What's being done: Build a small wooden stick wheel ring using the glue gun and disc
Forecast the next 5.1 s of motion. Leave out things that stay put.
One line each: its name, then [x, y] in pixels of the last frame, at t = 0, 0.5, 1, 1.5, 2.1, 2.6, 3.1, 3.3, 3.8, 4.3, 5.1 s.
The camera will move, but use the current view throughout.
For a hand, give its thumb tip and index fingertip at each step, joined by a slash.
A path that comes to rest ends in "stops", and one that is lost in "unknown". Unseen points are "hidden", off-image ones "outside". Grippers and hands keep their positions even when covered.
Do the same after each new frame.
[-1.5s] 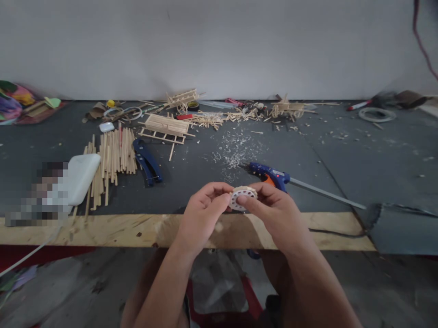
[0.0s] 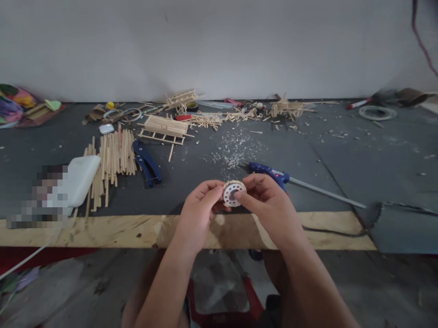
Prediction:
wooden stick ring: [235, 191] [234, 194] [241, 203] [234, 203] [243, 197] [241, 196] [237, 192] [237, 191] [236, 190] [231, 194] [229, 193]
white perforated disc: [234, 194] [238, 195] [238, 203] [242, 200] [244, 197] [243, 195] [244, 193] stops
left hand: [224, 185]/[227, 189] [226, 187]/[231, 189] [232, 194]/[236, 189] [230, 192]/[229, 193] [235, 197]/[235, 195] [234, 194]/[235, 193] [230, 192]/[231, 190] [229, 189]/[229, 188] [235, 196]/[231, 185] [236, 199]/[229, 185] [237, 200]/[230, 184]
right hand: [235, 192]/[241, 183] [236, 190]/[238, 186] [231, 199]/[235, 195] [232, 196]/[236, 193] [236, 193]/[241, 187] [238, 190]/[242, 185] [239, 187]/[244, 185] [241, 186]/[245, 183] stops

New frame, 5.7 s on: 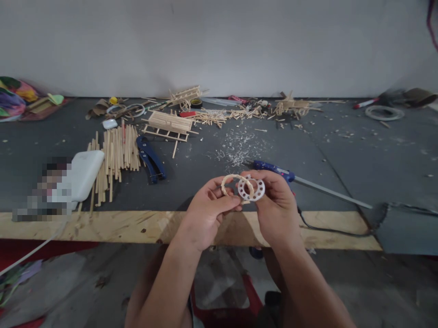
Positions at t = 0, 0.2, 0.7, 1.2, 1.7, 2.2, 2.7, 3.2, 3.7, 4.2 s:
wooden stick ring: [237, 190] [238, 189] [237, 186] [227, 181] [209, 177] [203, 177] [193, 180] stops
white perforated disc: [251, 189] [252, 188] [252, 187] [248, 179] [242, 178] [241, 180] [246, 182] [236, 186] [234, 186] [238, 193]
short wooden stick piece: hidden hidden hidden [235, 181] [229, 175] [229, 176] [234, 180] [224, 182] [221, 180] [204, 174]
left hand: [243, 197]/[236, 181] [242, 196]/[235, 181] [242, 194]/[233, 182] [227, 184]/[215, 168] [209, 178]/[201, 168] [202, 178]/[201, 174] [189, 177]/[184, 169] [226, 184]/[230, 184] [222, 182]/[226, 180] [208, 175]/[208, 172]
right hand: [247, 184]/[251, 178] [249, 183]/[253, 177] [248, 183]/[251, 176] [247, 179]/[248, 176] [246, 179]/[243, 180] [245, 179]/[244, 182] [250, 178]/[246, 183] [239, 184]/[234, 186] stops

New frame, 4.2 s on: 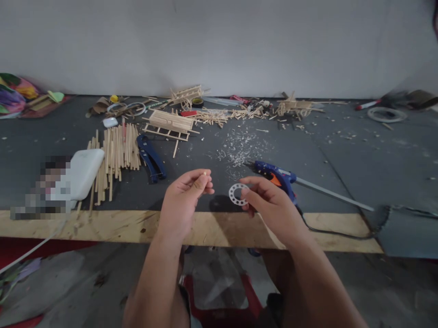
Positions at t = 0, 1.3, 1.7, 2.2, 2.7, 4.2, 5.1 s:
wooden stick ring: [193, 181] [193, 181] [193, 181] [193, 181] [193, 181] [193, 181] [206, 185]
white perforated disc: [240, 194] [229, 196] stops
short wooden stick piece: [205, 174] [234, 190] [236, 189] [238, 189] hidden hidden [231, 179]
left hand: [209, 175]/[210, 172] [232, 193]/[238, 188] [232, 194]/[236, 187] [233, 194]/[238, 196] [228, 192]/[230, 195] [187, 190]/[192, 187] [196, 172]/[201, 174]
right hand: [242, 189]/[237, 184] [236, 189]/[232, 192] [236, 188]/[234, 190] [239, 190]/[237, 197] [248, 186]/[251, 196] [231, 186]/[233, 189] [280, 189]/[280, 192]

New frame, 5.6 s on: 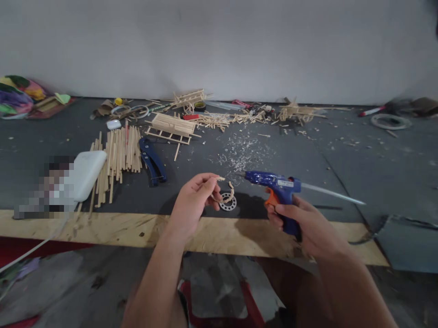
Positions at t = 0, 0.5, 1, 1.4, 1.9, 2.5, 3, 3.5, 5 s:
wooden stick ring: [224, 190] [225, 189] [223, 189] [226, 190] [227, 191] [225, 193] [203, 184] [197, 185] [202, 187]
blue hot glue gun: [275, 187] [281, 194] [278, 198] [277, 198] [277, 198] [284, 186] [277, 179] stops
left hand: [216, 177]/[221, 181] [219, 178]/[220, 179] [221, 178]/[225, 182] [224, 179]/[226, 183] [225, 180]/[226, 184] [223, 181]/[225, 185] [201, 176]/[199, 179] [194, 176]/[193, 179] [198, 177]/[198, 178]
right hand: [270, 204]/[269, 208] [266, 203]/[265, 211] [258, 206]/[265, 220] [257, 206]/[263, 218] [257, 207]/[264, 217] [266, 192]/[269, 200] [308, 179]/[313, 198] [233, 191]/[227, 186] [233, 190]/[230, 192]

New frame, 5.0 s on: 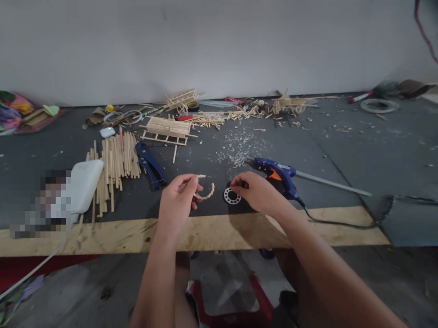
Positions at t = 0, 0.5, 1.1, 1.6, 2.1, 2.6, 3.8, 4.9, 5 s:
wooden stick ring: [204, 187] [206, 187] [215, 190] [233, 196] [237, 197] [237, 198] [238, 199] [240, 194] [240, 193]
short wooden stick piece: hidden hidden [236, 184] [240, 186] [242, 187] [242, 188] [243, 188] [246, 184] [246, 184]
left hand: [200, 177]/[199, 178] [201, 177]/[201, 178] [210, 179]/[211, 181] [230, 185]/[231, 184] [233, 186]/[236, 185] [235, 187]/[237, 186] [234, 189]/[237, 186] [235, 184]/[235, 185] [235, 184]/[235, 184]
right hand: [235, 187]/[231, 189] [240, 189]/[227, 182] [239, 185]/[235, 186] [245, 189]/[241, 194] [245, 191]/[242, 196] [244, 191]/[243, 196] [245, 191]/[243, 197] [247, 190]/[246, 195] [247, 190]/[246, 194]

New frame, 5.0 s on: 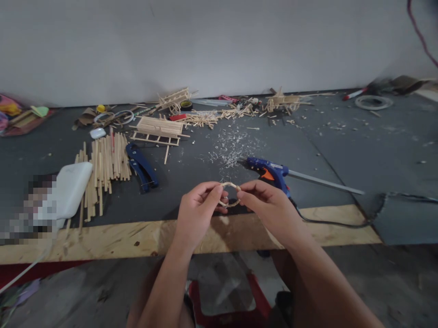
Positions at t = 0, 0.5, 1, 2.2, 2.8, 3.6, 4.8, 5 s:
blue hot glue gun: [269, 170] [269, 170] [269, 170] [269, 170] [269, 170] [269, 170] [275, 166] [285, 169]
right hand: [237, 191]/[236, 196] [234, 194]/[231, 196] [233, 194]/[231, 196] [235, 194]/[233, 194] [237, 192]/[235, 192] [237, 192]/[235, 192] [272, 186]/[275, 182] [262, 190]/[267, 189]

